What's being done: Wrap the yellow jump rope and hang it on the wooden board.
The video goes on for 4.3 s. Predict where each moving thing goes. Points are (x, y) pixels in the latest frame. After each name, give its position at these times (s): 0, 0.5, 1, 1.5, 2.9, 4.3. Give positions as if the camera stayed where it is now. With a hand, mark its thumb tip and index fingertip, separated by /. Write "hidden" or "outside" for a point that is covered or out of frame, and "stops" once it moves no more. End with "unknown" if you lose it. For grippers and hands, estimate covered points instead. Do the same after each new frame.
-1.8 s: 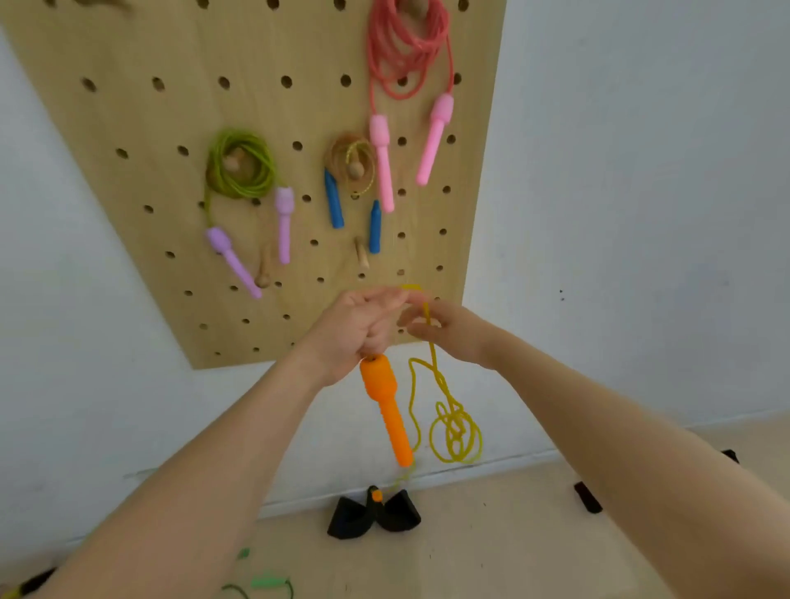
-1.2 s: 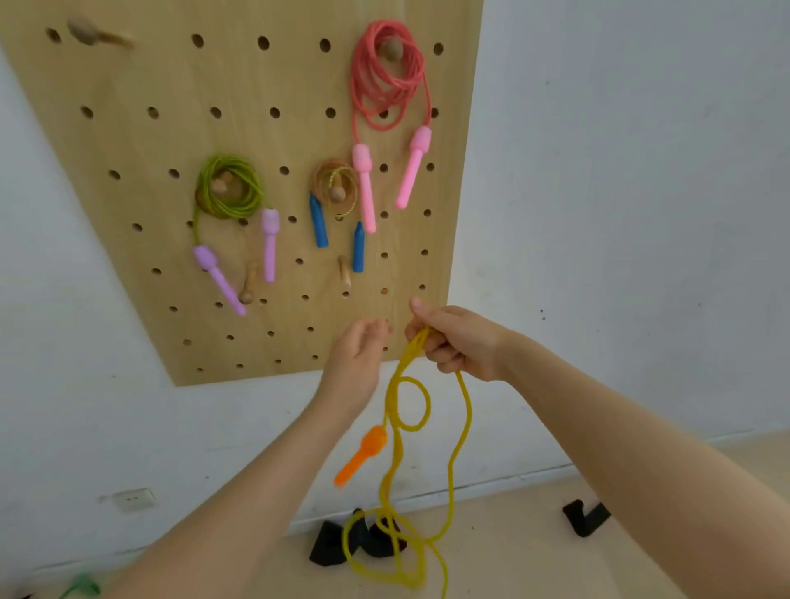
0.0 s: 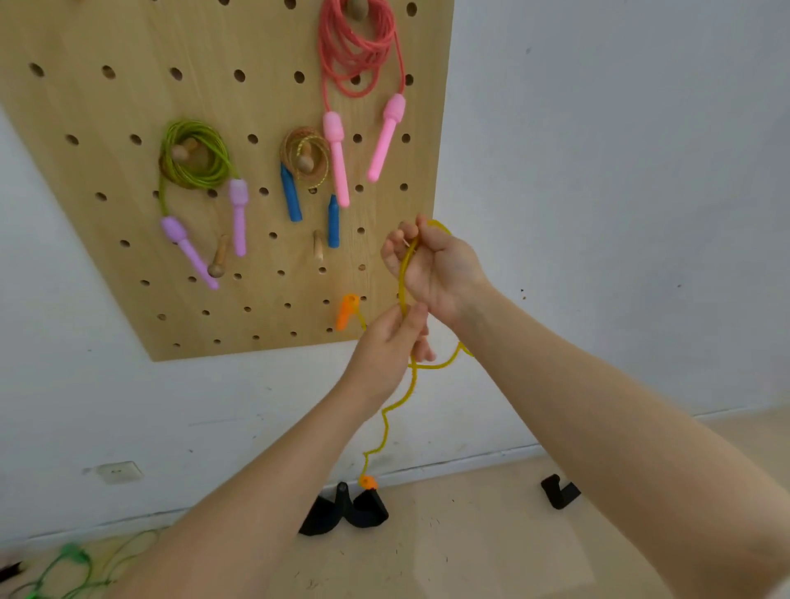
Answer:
yellow jump rope with orange handles: (410, 346) (439, 386) (400, 439) (323, 447) (394, 369) (267, 405)
left hand: (418, 301)/(427, 330) (391, 306)/(390, 319) (380, 346)/(368, 362) (379, 348)/(377, 346) (325, 337)/(312, 360) (201, 302)/(188, 346)
right hand: (415, 227)/(418, 224) (462, 297)/(460, 299) (440, 267)/(439, 284) (396, 319)/(387, 321) (432, 297)/(428, 316) (311, 368)/(322, 400)

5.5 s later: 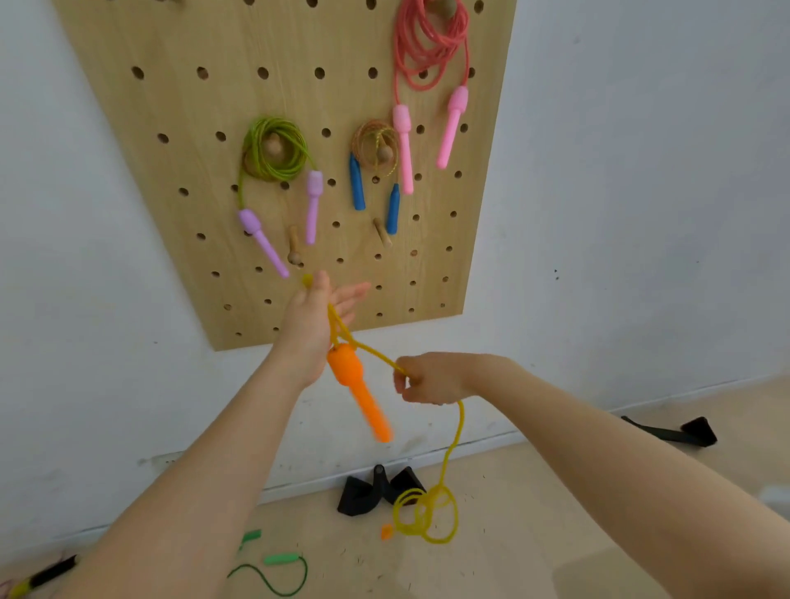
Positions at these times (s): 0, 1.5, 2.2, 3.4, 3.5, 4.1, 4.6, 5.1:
yellow jump rope with orange handles: (377, 371) (439, 426) (520, 436) (529, 421) (514, 412) (455, 402) (415, 450) (395, 415)
left hand: (318, 269)/(354, 280) (445, 367)/(443, 422) (473, 351)/(513, 393) (544, 416)/(553, 431) (522, 407)/(538, 414) (443, 394)/(457, 401) (378, 474)/(378, 480) (324, 391)/(343, 412)
right hand: (406, 392)/(403, 394) (452, 377)/(453, 372) (532, 396)/(503, 394) (556, 322)/(537, 338) (552, 317)/(517, 328) (519, 370)/(509, 364) (549, 340)/(542, 330) (579, 383)/(569, 381)

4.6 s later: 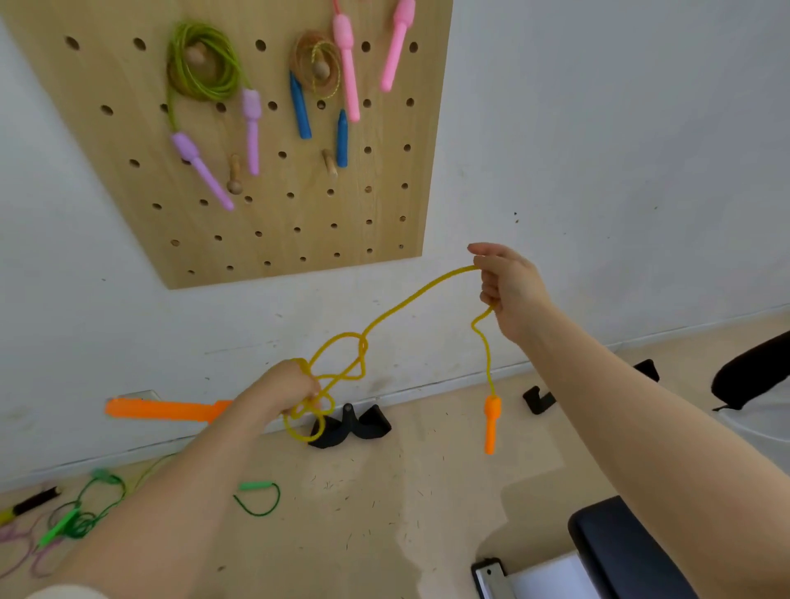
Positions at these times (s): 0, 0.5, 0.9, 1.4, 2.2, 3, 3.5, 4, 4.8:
yellow jump rope with orange handles: (346, 368) (332, 339) (359, 354) (337, 342) (358, 319) (358, 320) (326, 335) (332, 335) (328, 342)
left hand: (316, 393)/(314, 398) (261, 317)/(278, 335) (348, 272)/(341, 311) (261, 267)/(302, 255) (367, 300)/(358, 341) (374, 319)/(361, 336) (322, 338)/(322, 341) (335, 334)/(339, 338) (337, 293)/(336, 324)
right hand: (475, 265)/(468, 254) (507, 310)/(502, 309) (375, 337)/(361, 321) (393, 365)/(372, 362) (425, 305)/(420, 302) (422, 289)/(442, 258) (466, 311)/(462, 318) (464, 303)/(448, 310) (364, 321)/(360, 305)

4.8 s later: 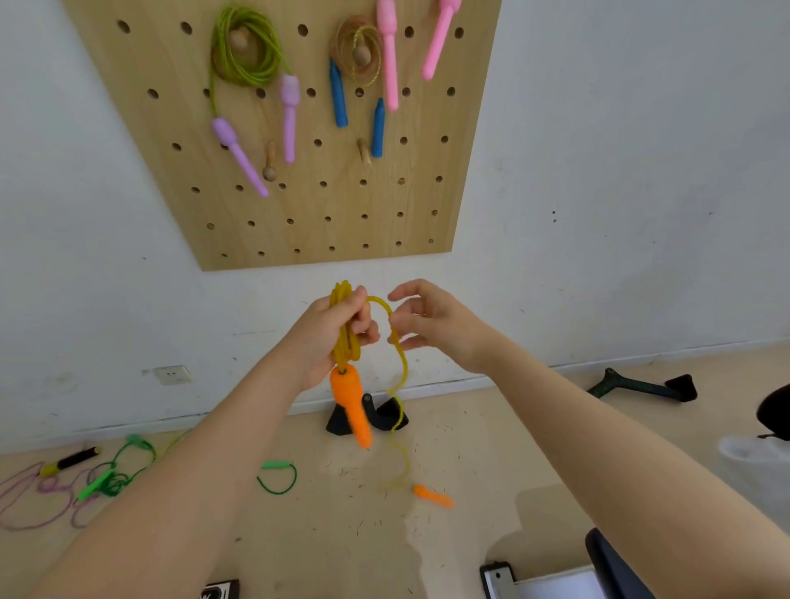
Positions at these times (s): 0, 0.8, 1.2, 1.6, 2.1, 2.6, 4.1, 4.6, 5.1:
yellow jump rope with orange handles: (353, 336) (353, 307) (328, 322) (386, 331) (355, 326) (500, 343) (388, 347) (447, 328) (407, 291)
left hand: (365, 288)/(362, 319) (324, 233)/(354, 227) (346, 297)/(356, 292) (372, 264)/(364, 312) (369, 279)/(367, 277) (497, 276)/(549, 288) (403, 340)/(398, 364) (455, 258)/(443, 297) (440, 283)/(436, 312)
right hand: (390, 317)/(387, 301) (385, 303)/(397, 342) (365, 369)/(348, 357) (390, 280)/(412, 304) (417, 389)/(402, 378) (492, 306)/(496, 354) (427, 341)/(435, 342) (448, 314)/(456, 342) (439, 346)/(431, 354)

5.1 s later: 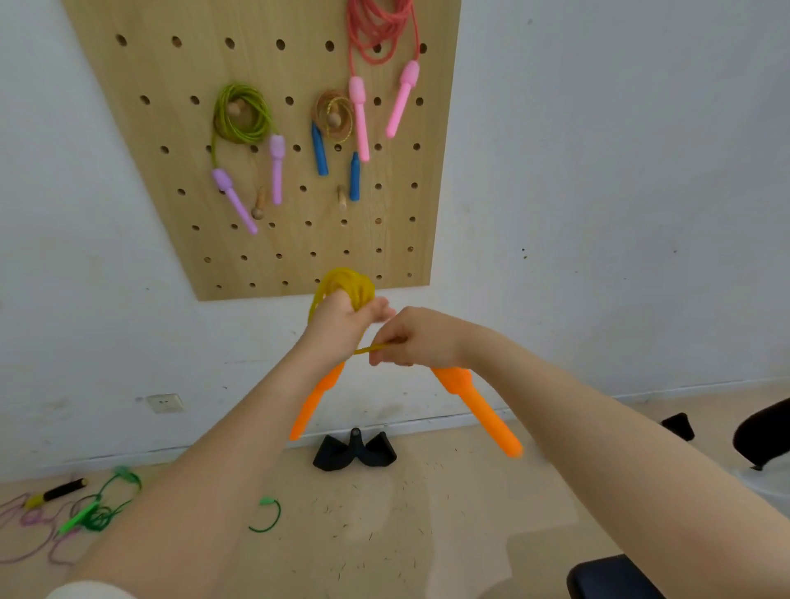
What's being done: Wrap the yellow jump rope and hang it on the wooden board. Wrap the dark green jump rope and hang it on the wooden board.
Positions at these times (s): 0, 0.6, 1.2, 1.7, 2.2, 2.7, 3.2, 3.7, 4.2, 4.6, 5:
yellow jump rope with orange handles: (348, 303) (284, 310) (157, 228) (88, 27) outside outside (209, 132) stops
dark green jump rope with green handles: (99, 513) (99, 513) (99, 513) (99, 513) (99, 513) (99, 513) (99, 513) (99, 513) (99, 513) (201, 489) (184, 445)
left hand: (382, 298)/(376, 322) (324, 256)/(311, 319) (212, 200)/(210, 202) (165, 76)/(151, 41) outside (149, 1)/outside (149, 201)/(152, 183) (212, 392)/(212, 383) (237, 487)/(236, 483) (234, 491)/(238, 485) (235, 407)/(246, 414)
right hand: (374, 350)/(371, 359) (298, 312)/(286, 249) (213, 227)/(220, 221) (178, 66)/(195, 55) outside outside (174, 184)/(167, 185) (249, 379)/(246, 387) (271, 482)/(275, 482) (271, 500)/(271, 500) (234, 435)/(235, 434)

